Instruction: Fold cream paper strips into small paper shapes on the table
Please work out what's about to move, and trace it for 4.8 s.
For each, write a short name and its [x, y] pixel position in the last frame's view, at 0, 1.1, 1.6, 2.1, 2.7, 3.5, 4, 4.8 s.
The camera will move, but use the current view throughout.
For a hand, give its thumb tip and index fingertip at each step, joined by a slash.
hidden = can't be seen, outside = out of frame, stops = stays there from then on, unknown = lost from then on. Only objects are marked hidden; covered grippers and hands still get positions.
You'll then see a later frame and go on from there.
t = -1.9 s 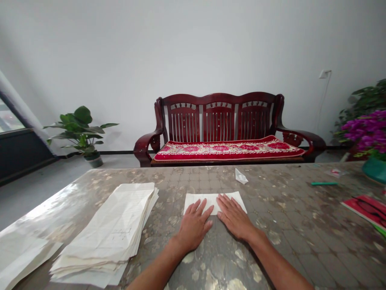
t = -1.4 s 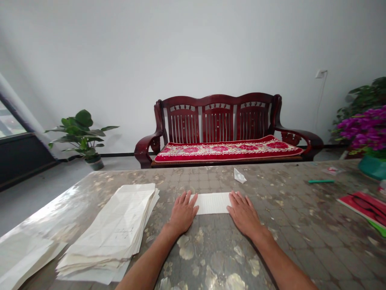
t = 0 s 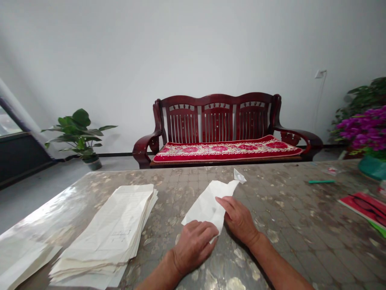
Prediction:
cream paper sheet: [210, 209] [212, 200] [211, 200] [211, 200] [213, 200] [213, 215] [211, 208] [210, 207]
left hand: [212, 235]/[216, 233] [197, 210]/[202, 205] [195, 209]/[191, 204] [198, 214]/[206, 203] [200, 198]/[204, 189] [200, 204]/[202, 202] [203, 215]/[207, 204] [203, 221]/[204, 211]

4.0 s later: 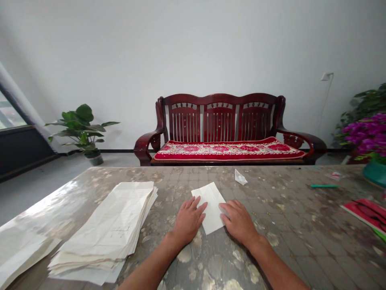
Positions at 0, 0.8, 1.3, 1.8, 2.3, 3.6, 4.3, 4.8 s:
left hand: [203, 214]/[207, 204] [202, 221]/[204, 210] [200, 210]/[205, 209] [201, 225]/[205, 210] [201, 212]/[204, 209] [201, 212]/[199, 216] [204, 215]/[208, 215] [206, 222]/[210, 218]
right hand: [224, 215]/[219, 208] [220, 214]/[215, 212] [222, 229]/[213, 213] [219, 230]/[214, 212] [223, 217]/[216, 211] [221, 207]/[223, 213] [224, 205]/[224, 207] [213, 224]/[210, 209]

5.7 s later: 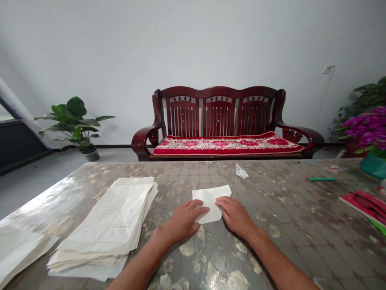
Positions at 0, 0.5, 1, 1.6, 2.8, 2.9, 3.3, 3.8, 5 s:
left hand: [196, 225]/[209, 211] [198, 212]/[210, 209] [191, 212]/[209, 205] [211, 210]/[204, 212] [211, 199]/[205, 199] [210, 198]/[205, 197] [196, 188]/[196, 189] [199, 203]/[202, 189] [203, 200]/[198, 204]
right hand: [222, 208]/[215, 205] [223, 209]/[214, 205] [225, 213]/[215, 206] [226, 216]/[218, 219] [220, 213]/[216, 214] [219, 213]/[216, 213] [219, 212]/[214, 210] [219, 212]/[215, 212] [220, 212]/[213, 208]

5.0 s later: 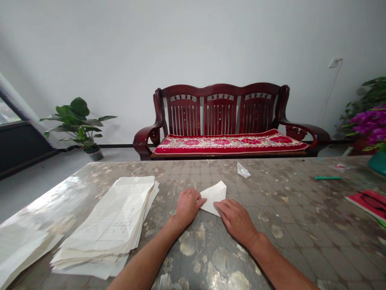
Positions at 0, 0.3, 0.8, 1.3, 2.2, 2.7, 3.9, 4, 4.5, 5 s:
cream paper sheet: [211, 198] [211, 198] [210, 196] [213, 195] [215, 206] stops
left hand: [204, 199]/[199, 203] [203, 199]/[198, 203] [215, 218]/[216, 204] [215, 221]/[218, 204] [210, 219]/[214, 217] [210, 222]/[215, 219] stops
right hand: [221, 211]/[214, 207] [221, 212]/[215, 212] [222, 211]/[215, 212] [223, 198]/[218, 188] [222, 197]/[218, 191] [224, 196]/[218, 194] [234, 194]/[225, 189] [235, 193]/[227, 189] [233, 198]/[225, 197] [227, 203]/[224, 200]

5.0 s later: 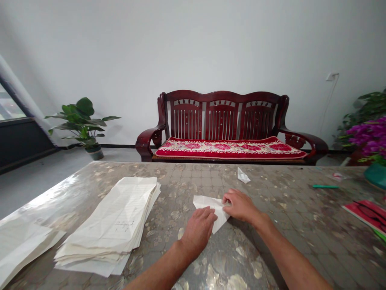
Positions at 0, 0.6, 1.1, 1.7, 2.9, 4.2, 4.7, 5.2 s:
cream paper sheet: [217, 212] [215, 213] [214, 213] [214, 213] [215, 206] [214, 203] [213, 205] [217, 204]
left hand: [212, 223]/[217, 221] [210, 218]/[215, 220] [206, 211]/[211, 208] [203, 214]/[202, 215] [207, 210]/[204, 212] [200, 205]/[198, 207] [198, 211]/[196, 214] [209, 215]/[218, 210]
right hand: [227, 207]/[224, 204] [223, 208]/[221, 207] [223, 211]/[219, 210] [237, 217]/[232, 217] [227, 209]/[224, 210] [230, 204]/[231, 207] [228, 203]/[231, 206] [227, 202]/[231, 205]

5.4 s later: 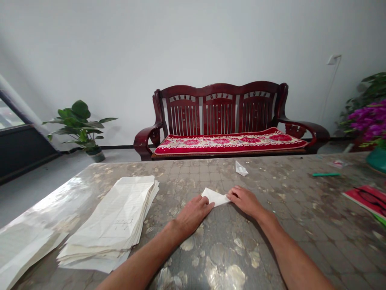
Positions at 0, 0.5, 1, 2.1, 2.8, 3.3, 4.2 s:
left hand: [207, 212]/[216, 206] [205, 213]/[219, 204] [205, 214]/[216, 205] [204, 207]/[203, 191] [203, 194]/[207, 194] [214, 203]/[216, 205] [213, 199]/[219, 199]
right hand: [228, 196]/[231, 200] [229, 197]/[233, 200] [230, 194]/[227, 193] [225, 199]/[225, 195] [226, 203]/[223, 205] [225, 202]/[221, 198] [231, 195]/[230, 195]

